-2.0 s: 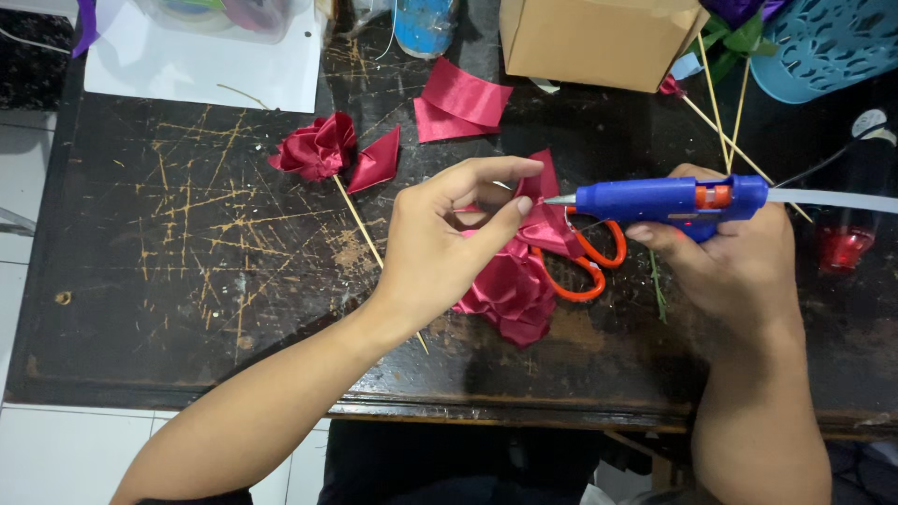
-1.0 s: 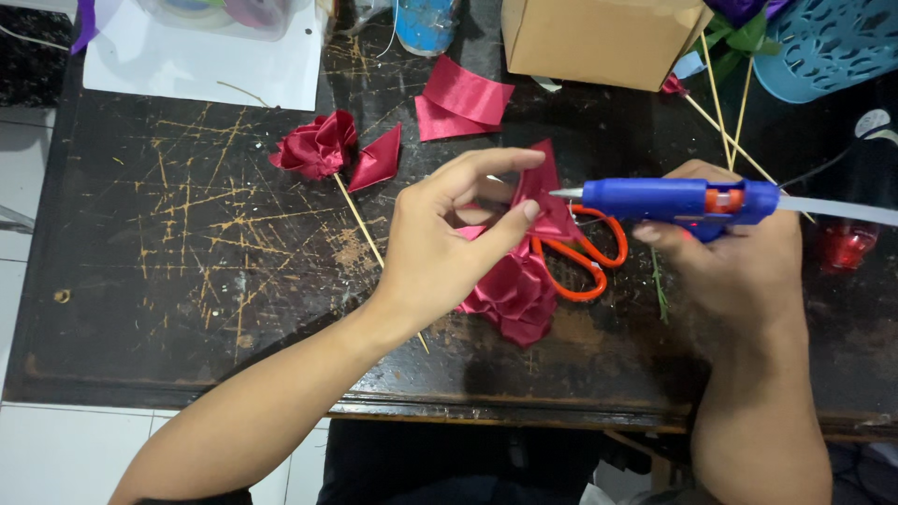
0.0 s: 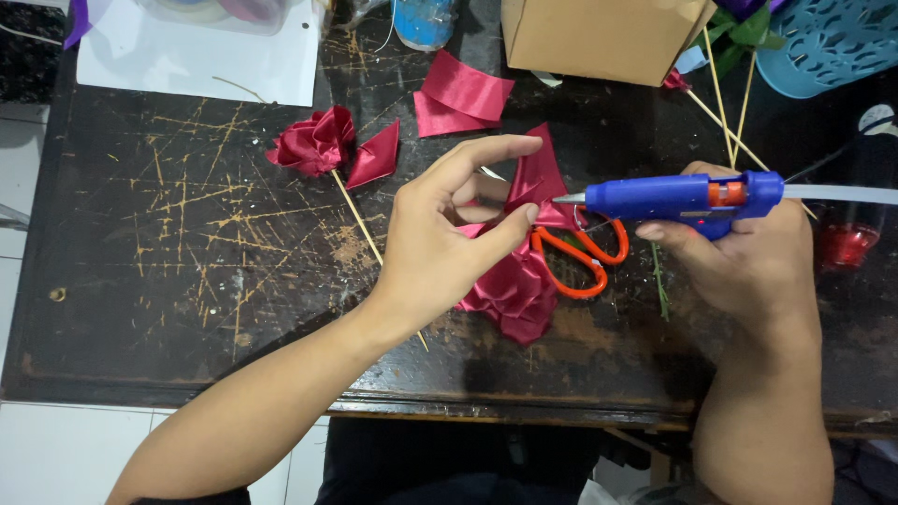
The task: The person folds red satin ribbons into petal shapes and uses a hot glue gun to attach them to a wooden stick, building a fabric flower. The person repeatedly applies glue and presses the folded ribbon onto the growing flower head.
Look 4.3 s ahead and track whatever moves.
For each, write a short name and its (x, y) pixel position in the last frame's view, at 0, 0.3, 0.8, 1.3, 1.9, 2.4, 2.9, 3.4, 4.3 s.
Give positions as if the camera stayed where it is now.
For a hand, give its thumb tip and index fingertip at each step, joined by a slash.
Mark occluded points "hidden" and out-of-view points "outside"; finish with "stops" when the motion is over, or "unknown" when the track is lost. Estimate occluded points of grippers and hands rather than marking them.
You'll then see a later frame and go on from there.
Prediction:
blue hot glue gun: (688, 198) (683, 199) (698, 131) (654, 135) (667, 130) stops
red satin ribbon piece: (540, 182) (541, 183) (550, 202) (543, 205) (562, 259) (554, 244) (551, 246) (554, 236) (556, 259)
left hand: (531, 211)/(533, 146) (533, 212)/(535, 148) (529, 192)/(539, 158) (526, 192)/(511, 145) (567, 241)/(557, 205) (564, 216)/(543, 168) (559, 213)/(540, 148) (556, 217)/(532, 156) (571, 228)/(553, 154)
right hand: (639, 230)/(671, 204) (635, 230)/(672, 214) (661, 150)/(676, 149) (626, 206)/(691, 140) (575, 225)/(579, 238) (578, 218)/(581, 219) (586, 222)/(562, 217) (558, 239)/(563, 220) (567, 235)/(558, 237)

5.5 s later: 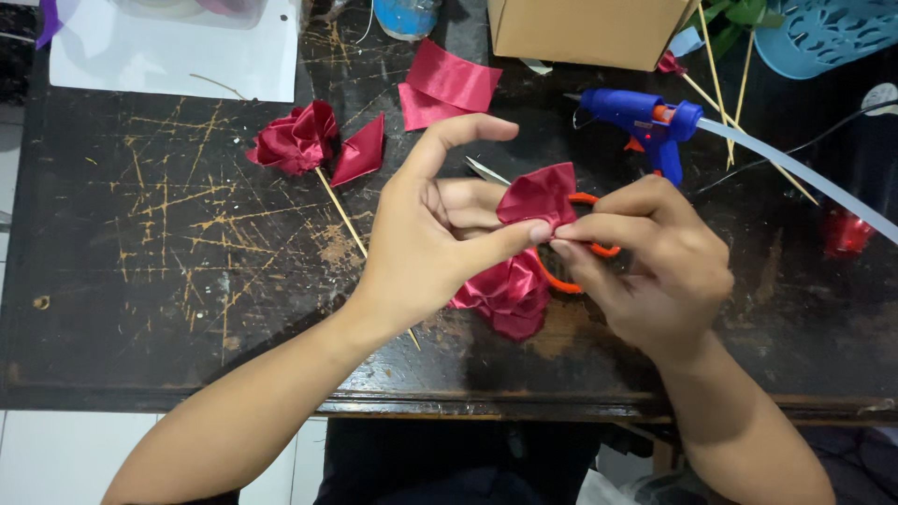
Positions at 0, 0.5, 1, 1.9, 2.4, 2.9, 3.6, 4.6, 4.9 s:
blue hot glue gun: (647, 118) (647, 118) (647, 118) (647, 118) (647, 118) (647, 118) (647, 118) (726, 138) (725, 158)
red satin ribbon piece: (540, 198) (556, 229) (549, 214) (551, 199) (575, 215) (515, 251) (489, 264) stops
red satin ribbon piece: (453, 76) (453, 76) (453, 76) (453, 76) (453, 76) (462, 80) (457, 127) (485, 164) (501, 164)
left hand: (547, 233)/(514, 139) (554, 261)/(548, 146) (553, 239)/(528, 159) (544, 222)/(520, 148) (558, 244)/(536, 163) (484, 182)/(478, 130) (457, 155)/(471, 109) (481, 150)/(486, 141) (499, 166)/(465, 129)
right hand: (553, 238)/(570, 229) (563, 244)/(603, 226) (560, 234)/(571, 221) (611, 189)/(612, 176) (604, 196)/(594, 205) (532, 232)/(535, 213) (643, 184)/(710, 177) (673, 149)/(665, 149) (665, 171)/(683, 147)

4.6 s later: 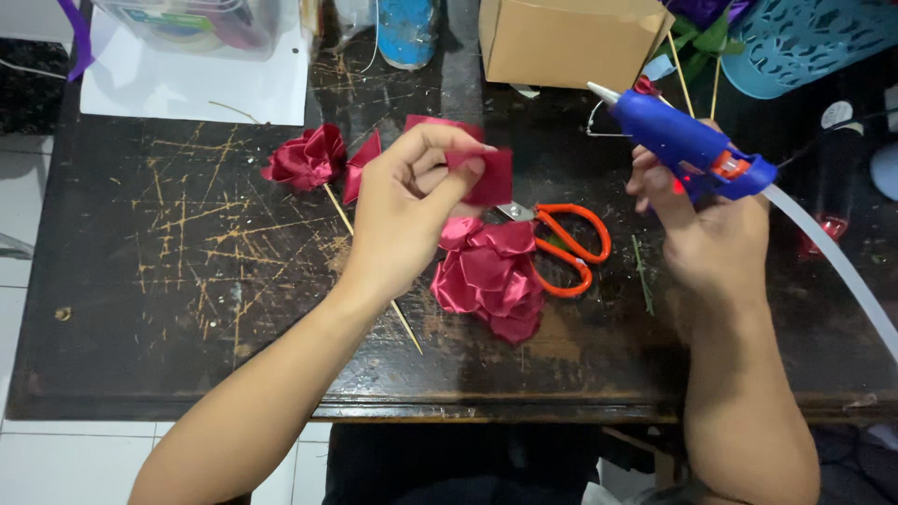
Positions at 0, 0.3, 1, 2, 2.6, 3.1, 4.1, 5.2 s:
blue hot glue gun: (690, 149) (692, 167) (675, 175) (670, 179) (652, 199) (647, 200) (622, 140) (622, 140)
red satin ribbon piece: (481, 175) (495, 174) (515, 192) (508, 175) (484, 152) (485, 154) (500, 169) (544, 234)
left hand: (477, 163)/(481, 155) (493, 177)/(463, 145) (510, 197)/(522, 169) (506, 190)/(510, 151) (490, 179)/(482, 125) (489, 181)/(482, 127) (502, 194)/(504, 143) (533, 218)/(531, 180)
right hand: (647, 160)/(641, 160) (642, 180)/(657, 159) (631, 193)/(659, 170) (621, 196)/(640, 183) (612, 231)/(634, 209) (610, 235)/(633, 207) (622, 226)/(652, 211) (569, 212)/(572, 205)

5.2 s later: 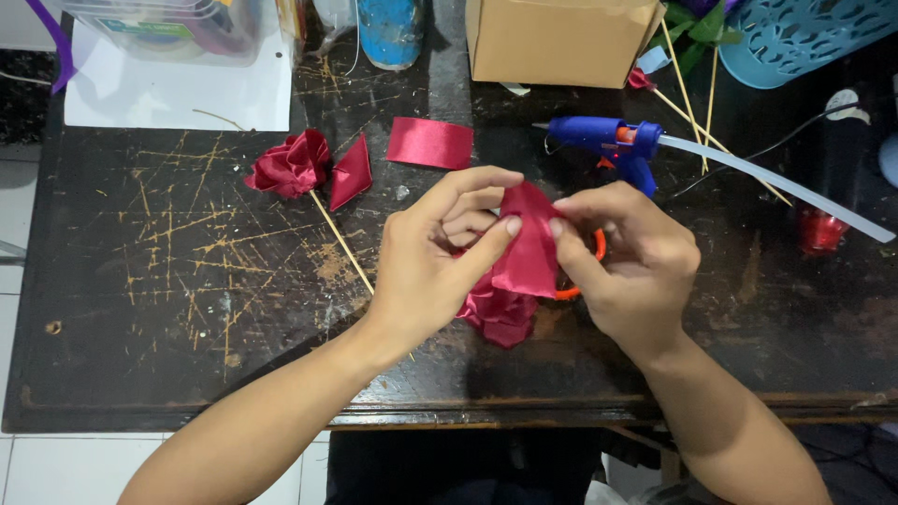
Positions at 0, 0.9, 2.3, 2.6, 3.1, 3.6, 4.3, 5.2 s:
red satin ribbon piece: (528, 241) (508, 243) (517, 222) (505, 218) (526, 201) (533, 181) (545, 186) (564, 211)
left hand: (518, 224)/(515, 185) (508, 220)/(510, 192) (522, 228)/(497, 173) (509, 215)/(492, 163) (515, 231)/(499, 166) (511, 218)/(515, 171) (528, 236)/(519, 206) (541, 250)/(533, 204)
right hand: (557, 217)/(559, 209) (543, 232)/(525, 219) (552, 209)/(549, 202) (547, 227)/(531, 246) (548, 222)/(542, 233) (546, 228)/(550, 218) (550, 223)/(591, 203) (547, 223)/(550, 226)

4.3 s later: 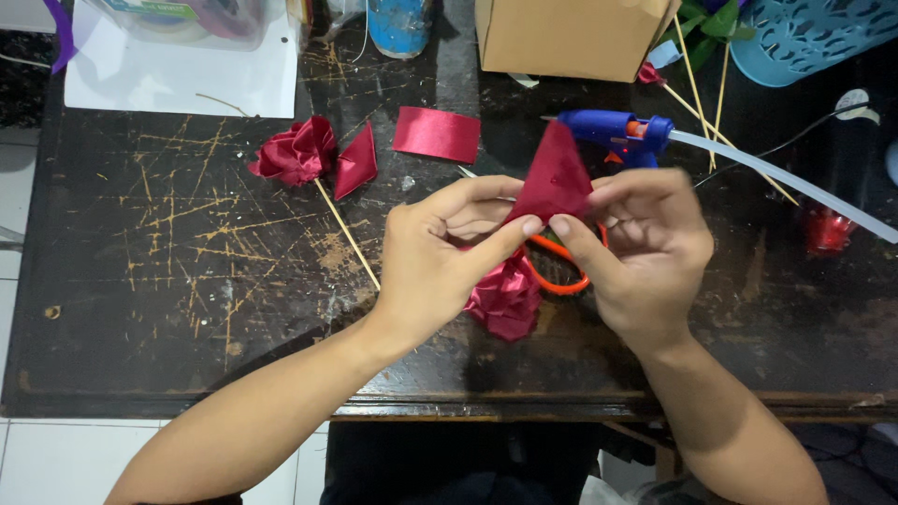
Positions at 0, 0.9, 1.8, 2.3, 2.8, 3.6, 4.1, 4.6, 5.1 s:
blue hot glue gun: (623, 133) (623, 133) (623, 133) (633, 144) (683, 178) (659, 193) (651, 196) (641, 201) (642, 201)
red satin ribbon piece: (556, 178) (574, 204) (506, 160) (528, 187) (524, 178) (508, 182) (515, 192) stops
left hand: (537, 228)/(528, 197) (550, 243)/(543, 196) (470, 170)/(442, 140) (485, 180)/(485, 161) (494, 188)/(478, 162) (483, 188)/(503, 168) (485, 198)/(506, 169) stops
right hand: (558, 216)/(601, 196) (556, 216)/(558, 218) (607, 212)/(648, 262) (621, 178)/(618, 157) (636, 192)/(649, 190) (607, 214)/(626, 200) (608, 219)/(636, 210) (601, 224)/(630, 209) (604, 223)/(635, 203)

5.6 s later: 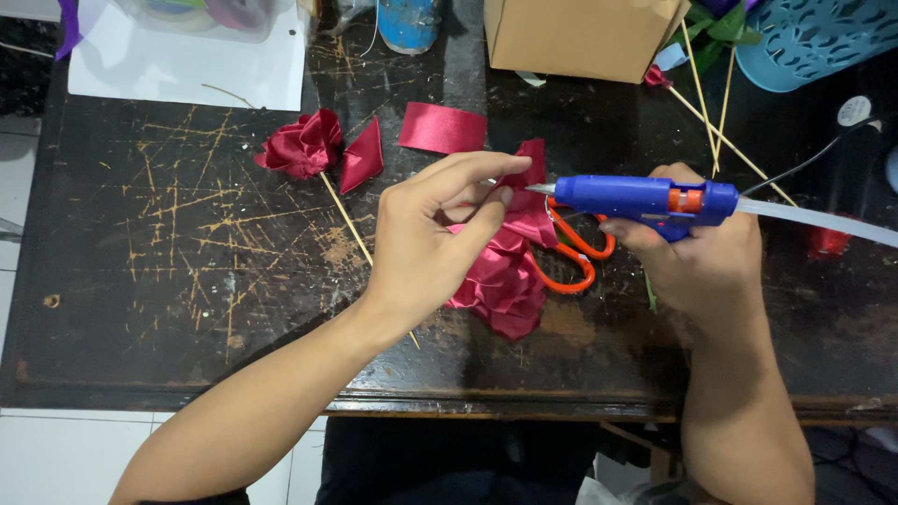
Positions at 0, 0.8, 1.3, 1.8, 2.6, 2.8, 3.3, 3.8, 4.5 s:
blue hot glue gun: (651, 199) (676, 195) (661, 199) (659, 201) (651, 140) stops
red satin ribbon piece: (526, 196) (522, 179) (519, 178) (519, 178) (524, 208) (540, 231) (536, 232) (527, 224) (522, 221)
left hand: (501, 196)/(525, 170) (508, 203)/(519, 149) (507, 203)/(518, 149) (509, 204)/(520, 152) (512, 189)/(500, 144) (535, 209)/(524, 166) (543, 212)/(524, 162) (536, 207)/(517, 161) (529, 191)/(507, 143)
right hand: (611, 224)/(645, 200) (623, 221)/(660, 215) (616, 228)/(648, 209) (618, 230)/(646, 206) (645, 216)/(678, 240) (623, 218)/(640, 259) (560, 199)/(564, 201) (544, 196)/(544, 195) (550, 199)/(536, 201)

